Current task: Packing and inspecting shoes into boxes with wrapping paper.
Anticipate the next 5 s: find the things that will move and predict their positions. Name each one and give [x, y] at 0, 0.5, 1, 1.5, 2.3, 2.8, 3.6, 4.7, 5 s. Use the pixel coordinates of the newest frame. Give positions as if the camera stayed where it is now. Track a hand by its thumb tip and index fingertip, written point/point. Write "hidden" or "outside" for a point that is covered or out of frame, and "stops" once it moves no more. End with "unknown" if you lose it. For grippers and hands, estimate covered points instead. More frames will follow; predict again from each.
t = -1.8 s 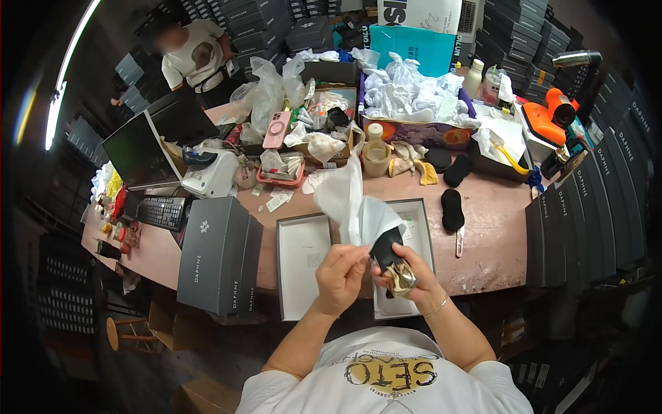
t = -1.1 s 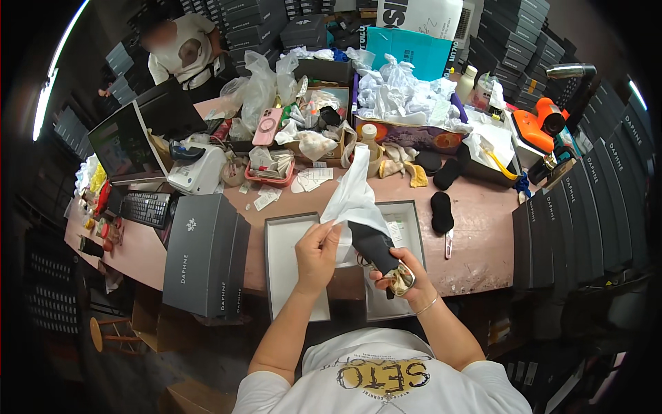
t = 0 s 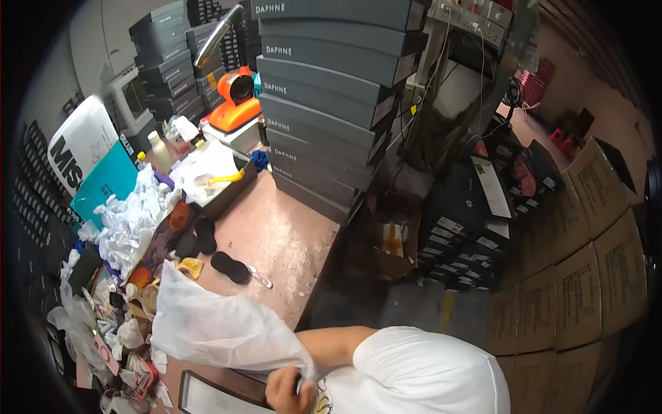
white shoe dust bag: [222, 326] [211, 377] [217, 351] [218, 311] [234, 338] [230, 327] hidden hidden hidden
grey shoebox base: [243, 333] [243, 333] [243, 333] [243, 333] [243, 333] [243, 333] [248, 347] outside hidden
grey shoebox lid: [219, 398] [219, 398] [219, 398] [219, 398] [223, 405] [202, 366] [240, 342] outside hidden
left hand: [298, 382]/[280, 369] [212, 392]/[177, 369] [198, 374]/[180, 359] [239, 339]/[231, 325] [229, 386]/[221, 384] outside/[198, 401] [238, 368]/[240, 364] [180, 382]/[124, 338] unknown
right hand: [209, 361]/[199, 357] [249, 396]/[240, 392] [253, 378]/[231, 350] [235, 333]/[227, 315] [240, 338]/[226, 330] [242, 345]/[226, 318] [253, 335]/[256, 327] outside [269, 276]/[229, 254]

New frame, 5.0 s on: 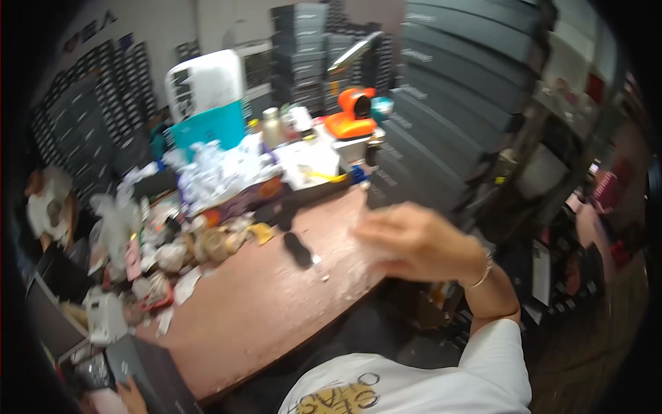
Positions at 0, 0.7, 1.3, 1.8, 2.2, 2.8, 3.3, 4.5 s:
grey Daphne shoebox base: [163, 381] [292, 319] [267, 302] [267, 306] [272, 310] [269, 315] stops
grey Daphne shoebox lid: [137, 379] [280, 312] [227, 316] [218, 305] [207, 323] [200, 343] stops
white shoe dust bag: hidden hidden hidden [258, 300] [258, 300] [258, 300] [241, 294] [250, 290]
left hand: [125, 380]/[113, 382] [248, 325]/[259, 325] [216, 354]/[192, 330] [267, 340]/[236, 313] [220, 353]/[202, 332] [280, 325]/[278, 323] [251, 302]/[245, 296] [248, 322]/[245, 308]
right hand: [379, 254]/[365, 222] [305, 300]/[305, 300] [251, 348]/[247, 335] [271, 360]/[258, 341] [289, 373]/[272, 357] [263, 296]/[260, 278] [269, 303]/[265, 293] [287, 288]/[273, 273]

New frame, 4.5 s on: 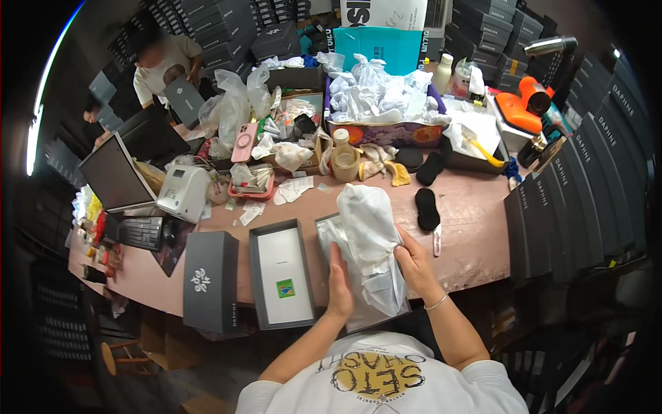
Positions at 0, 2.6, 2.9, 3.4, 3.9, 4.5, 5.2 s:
white shoe dust bag: [369, 246] [333, 276] [325, 282] [280, 268] [299, 273] [321, 275] [301, 246]
left hand: [336, 265]/[338, 247] [290, 260]/[315, 248] [281, 261]/[303, 249] [238, 259]/[259, 243] [262, 266]/[285, 253] [263, 262]/[280, 254] [219, 237]/[228, 226]
right hand: [396, 249]/[389, 226] [356, 263]/[358, 267] [358, 265]/[363, 258] [334, 276]/[327, 272] [354, 254]/[354, 239] [363, 297]/[356, 282] [391, 283]/[385, 251]

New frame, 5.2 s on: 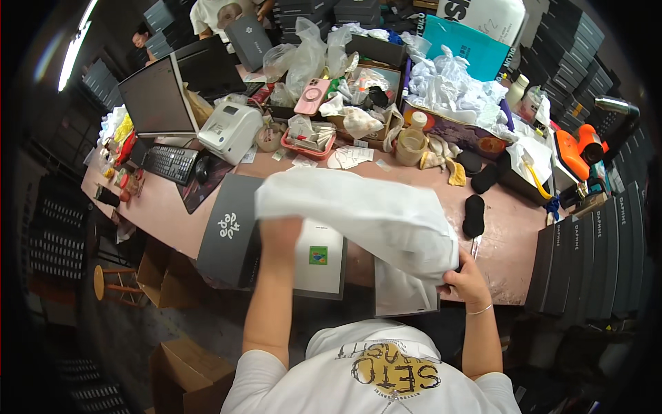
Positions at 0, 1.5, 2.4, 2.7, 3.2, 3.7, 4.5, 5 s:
white shoe dust bag: [362, 215] [329, 219] stops
black slingback shoe with gold trim: hidden [374, 250] [344, 251] [363, 265] [363, 274] [353, 274] [354, 277] [367, 263]
left hand: [272, 182]/[285, 173] [373, 275]/[375, 251] [333, 223]/[345, 223] [347, 212]/[361, 207] [350, 223]/[359, 219] [328, 225]/[347, 217] [331, 226]/[347, 218] [352, 216]/[365, 215]
right hand: [438, 277]/[437, 244] [384, 269]/[387, 244] [336, 266]/[347, 262] [381, 274]/[370, 257] [349, 249]/[356, 247] [337, 254]/[348, 256] [338, 267]/[349, 260] [343, 296]/[355, 257]

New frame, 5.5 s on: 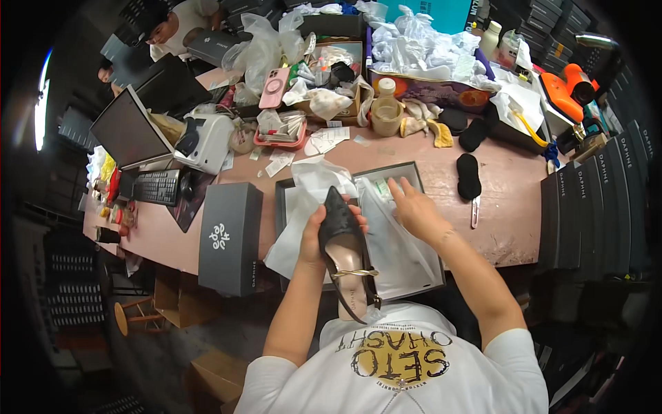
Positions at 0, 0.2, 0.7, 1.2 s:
black slingback shoe with gold trim: [348, 257] [346, 261] [346, 257] [331, 240]
crumpled white paper wad: [394, 202] [392, 201] [346, 252] [315, 219]
left hand: [315, 206]/[342, 197] [315, 211]/[339, 203] [328, 202]/[349, 204] [289, 199]/[311, 189]
right hand: [393, 209]/[391, 189] [396, 210]/[395, 188] [356, 268]/[346, 242] [381, 257]/[375, 216]

